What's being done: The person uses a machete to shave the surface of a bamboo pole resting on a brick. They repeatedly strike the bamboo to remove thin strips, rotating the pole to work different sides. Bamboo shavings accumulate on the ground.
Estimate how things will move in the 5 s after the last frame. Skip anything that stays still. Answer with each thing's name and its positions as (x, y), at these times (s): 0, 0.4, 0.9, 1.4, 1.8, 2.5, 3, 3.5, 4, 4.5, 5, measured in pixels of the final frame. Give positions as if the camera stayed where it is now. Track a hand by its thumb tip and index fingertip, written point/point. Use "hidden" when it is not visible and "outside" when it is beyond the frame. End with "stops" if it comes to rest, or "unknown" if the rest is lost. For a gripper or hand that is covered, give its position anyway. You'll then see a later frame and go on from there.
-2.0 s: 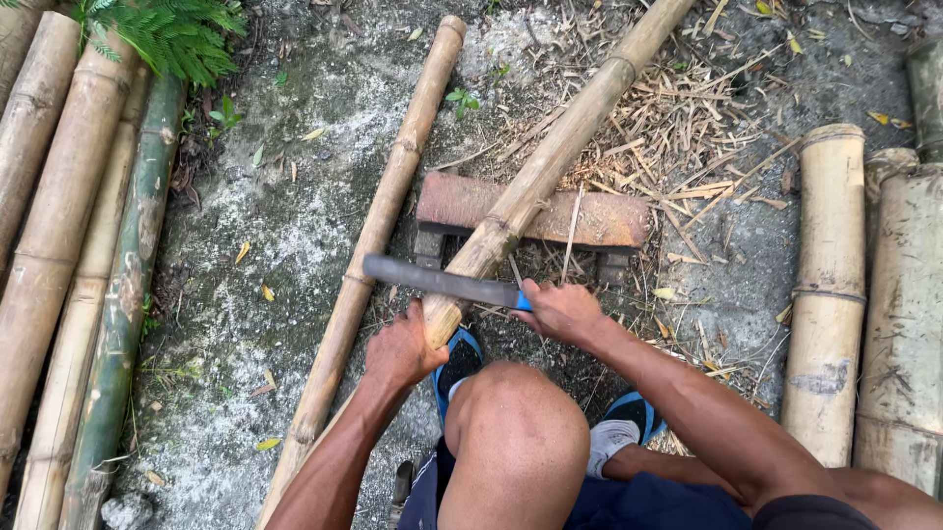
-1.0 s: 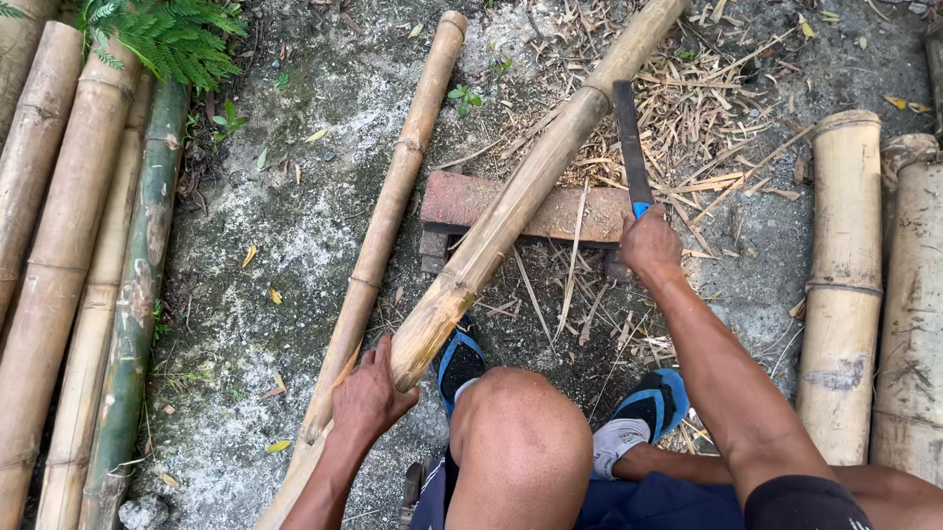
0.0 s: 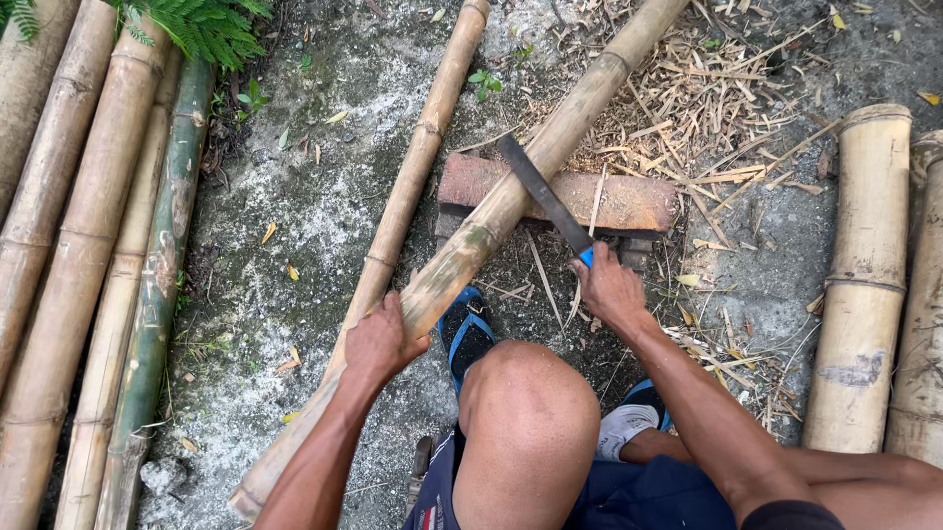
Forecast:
machete with blue handle: (548, 202) (434, 280) (441, 297) (465, 266) (441, 289) (536, 181) (448, 255) (433, 285) (440, 285) (435, 298) (517, 182)
thick tan bamboo pole: (474, 244) (490, 249) (488, 254) (491, 251) (490, 250) (488, 252) (481, 253) (482, 255) (478, 259) (478, 259) (472, 267)
left hand: (433, 340)/(390, 296) (457, 339)/(416, 305) (460, 343)/(427, 311) (456, 338)/(433, 314) (459, 331)/(458, 318) (451, 333)/(451, 323) (456, 343)/(422, 296) (456, 342)/(430, 308) (452, 346)/(437, 308) (449, 336)/(452, 324) (456, 354)/(419, 295)
right hand: (572, 261)/(597, 252) (501, 313)/(527, 296) (515, 315)/(537, 292) (523, 288)/(550, 278) (515, 306)/(539, 290) (561, 229)/(579, 239) (505, 291)/(529, 279) (504, 304)/(530, 290) (507, 309)/(532, 293) (504, 310)/(525, 288) (544, 232)/(569, 234)

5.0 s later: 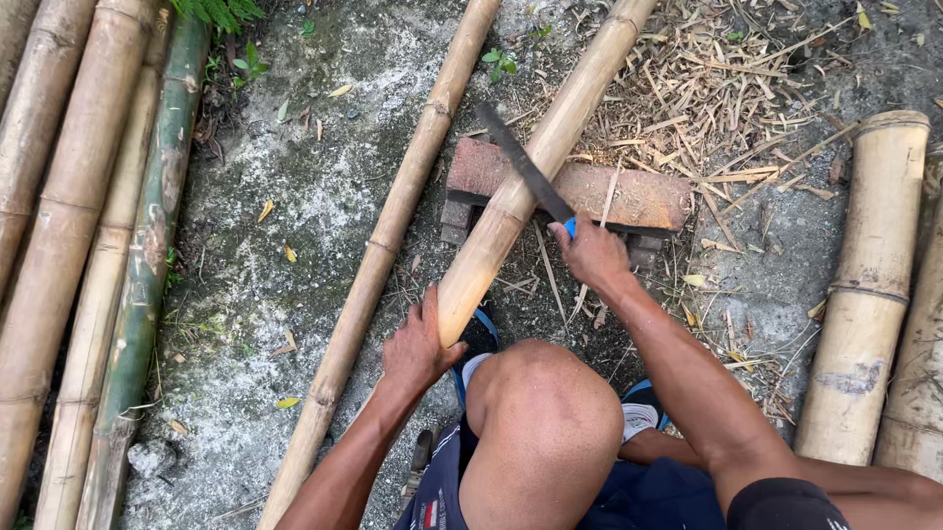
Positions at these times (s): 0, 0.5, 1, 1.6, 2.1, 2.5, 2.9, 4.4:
machete with blue handle: (530, 174) (490, 193) (538, 174) (442, 261) (450, 250) (536, 170) (449, 238) (432, 296)
left hand: (460, 350)/(424, 287) (462, 332)/(432, 302) (456, 345)/(433, 301) (456, 344)/(440, 311) (448, 341)/(441, 312) (452, 351)/(424, 286) (448, 344)/(420, 314) (449, 336)/(444, 319)
right hand: (556, 227)/(580, 230) (528, 245)/(558, 241) (568, 217)/(593, 224) (507, 296)/(532, 279) (510, 290)/(536, 278) (569, 210)/(595, 215) (505, 280)/(530, 270) (508, 296)/(530, 284)

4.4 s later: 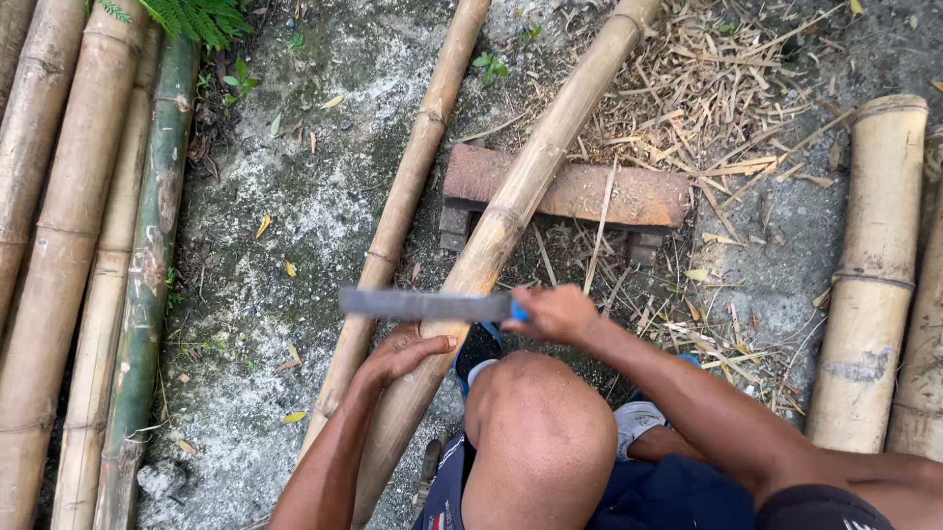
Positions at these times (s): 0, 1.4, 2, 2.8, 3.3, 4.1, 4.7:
machete with blue handle: (433, 306) (567, 180) (605, 175) (468, 274) (537, 219) (532, 233) (581, 179)
thick tan bamboo pole: (479, 262) (494, 252) (491, 263) (479, 284) (471, 280) (476, 278) (478, 274)
left hand: (452, 346)/(446, 328) (452, 348)/(415, 298) (459, 348)/(428, 284) (459, 342)/(429, 294) (442, 349)/(410, 309) (418, 392)/(392, 352) (459, 338)/(429, 291)
right hand: (509, 303)/(531, 290) (590, 247)/(616, 236) (624, 241)/(654, 225) (538, 296)/(564, 280) (578, 269)/(603, 256) (607, 254)/(629, 243) (611, 243)/(639, 228)

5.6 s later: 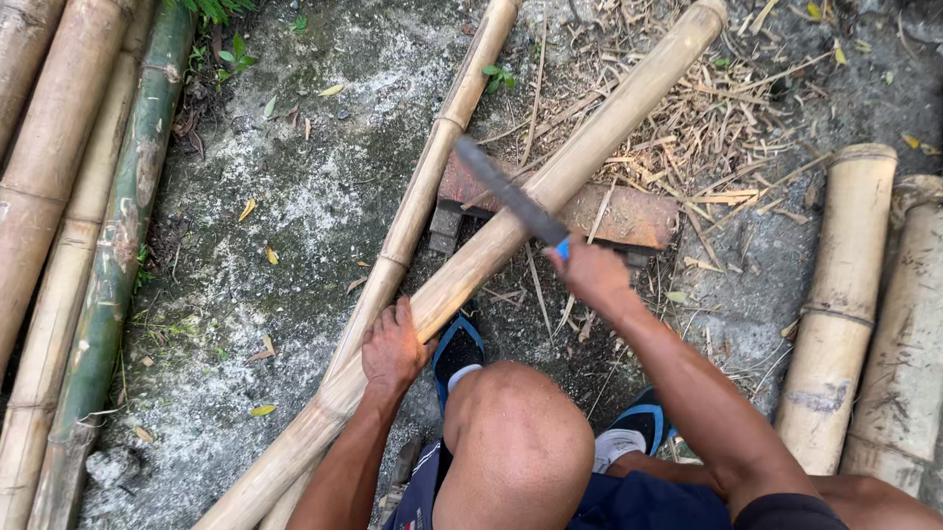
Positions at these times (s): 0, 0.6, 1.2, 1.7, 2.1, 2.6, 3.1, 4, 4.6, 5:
machete with blue handle: (516, 199) (452, 254) (443, 273) (438, 277) (572, 154) (449, 290) (450, 282) (502, 195) (554, 170) (444, 268)
thick tan bamboo pole: (455, 283) (459, 273) (455, 266) (450, 263) (456, 278) (464, 272) (463, 271) (457, 265) (464, 278) (467, 269)
left hand: (435, 348)/(398, 299) (434, 338)/(398, 291) (428, 329)/(399, 291) (423, 325)/(401, 283) (435, 338)/(416, 285) (443, 329)/(405, 286) (443, 327)/(411, 290) (439, 319)/(415, 294) (441, 327)/(423, 278) (450, 326)/(414, 290)
right hand: (550, 252)/(576, 245) (503, 295)/(530, 283) (505, 301)/(532, 282) (502, 298)/(528, 281) (590, 209)/(617, 213) (511, 312)/(535, 291) (514, 299)/(539, 278) (532, 250)/(560, 243) (572, 228)/(600, 231) (508, 294)/(535, 280)

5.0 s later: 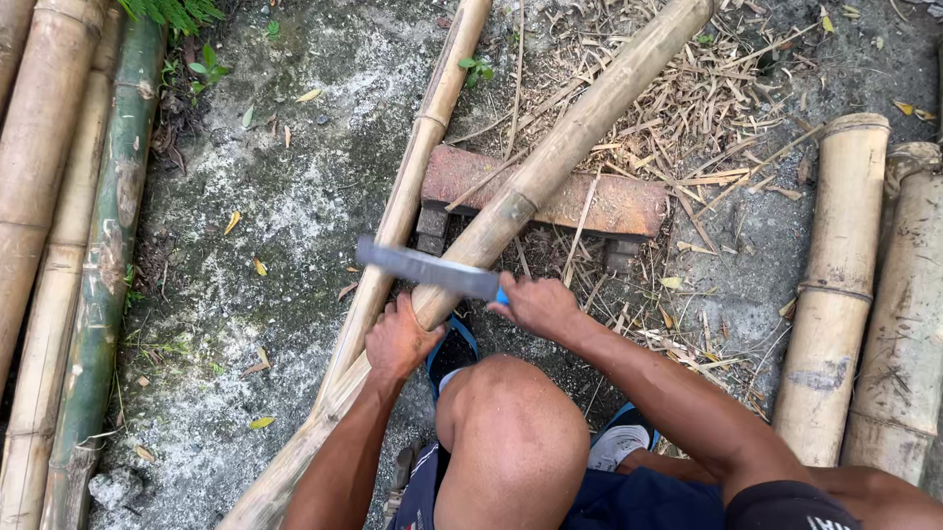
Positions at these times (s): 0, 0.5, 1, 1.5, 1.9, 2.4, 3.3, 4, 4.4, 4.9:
machete with blue handle: (433, 271) (455, 238) (474, 209) (508, 186) (576, 129) (496, 195) (579, 128) (431, 257) (539, 143) (571, 132)
right hand: (499, 294)/(526, 278) (504, 282)/(530, 268) (515, 261)/(542, 252) (541, 232)/(568, 225) (586, 187)/(607, 203) (528, 250)/(556, 245) (580, 184)/(600, 195) (496, 286)/(522, 275) (562, 201)/(590, 207) (587, 188)/(613, 200)

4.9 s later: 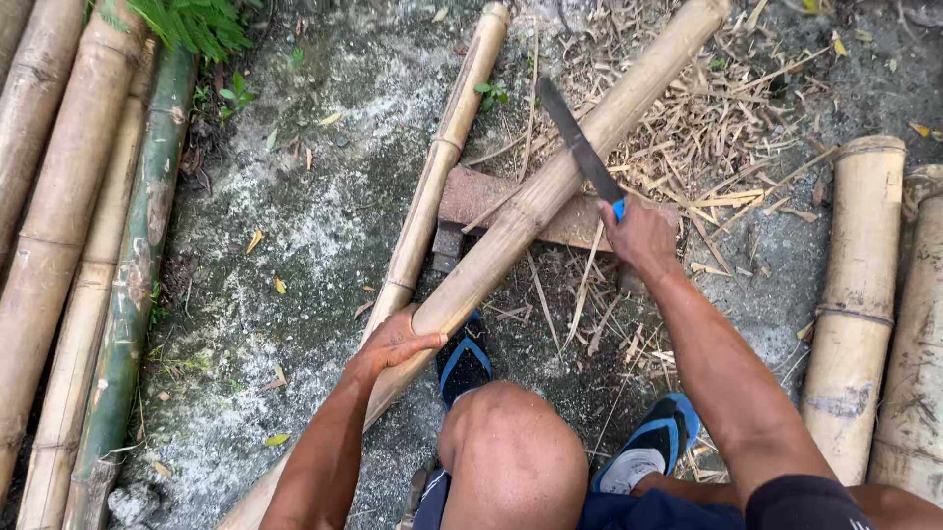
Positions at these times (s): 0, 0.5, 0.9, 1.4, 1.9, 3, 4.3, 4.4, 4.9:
machete with blue handle: (584, 152) (599, 189) (544, 223) (447, 287) (488, 275) (492, 230) (585, 155) (590, 150) (592, 157)
thick tan bamboo pole: (464, 290) (466, 299) (423, 351) (416, 347) (423, 344) (415, 350) (418, 354) (418, 346) (419, 342)
left hand: (448, 342)/(435, 312) (465, 334)/(450, 263) (470, 329)/(448, 273) (444, 359)/(420, 315) (452, 348)/(426, 307) (453, 354)/(418, 305) (461, 345)/(429, 311) (458, 342)/(427, 309) (452, 343)/(428, 312)
right hand: (600, 207)/(626, 218) (622, 260)/(648, 250) (589, 288)/(608, 276) (526, 313)/(536, 299) (568, 275)/(572, 274) (554, 287)/(558, 273) (617, 216)/(621, 219) (619, 215)/(627, 207) (616, 219)/(627, 210)

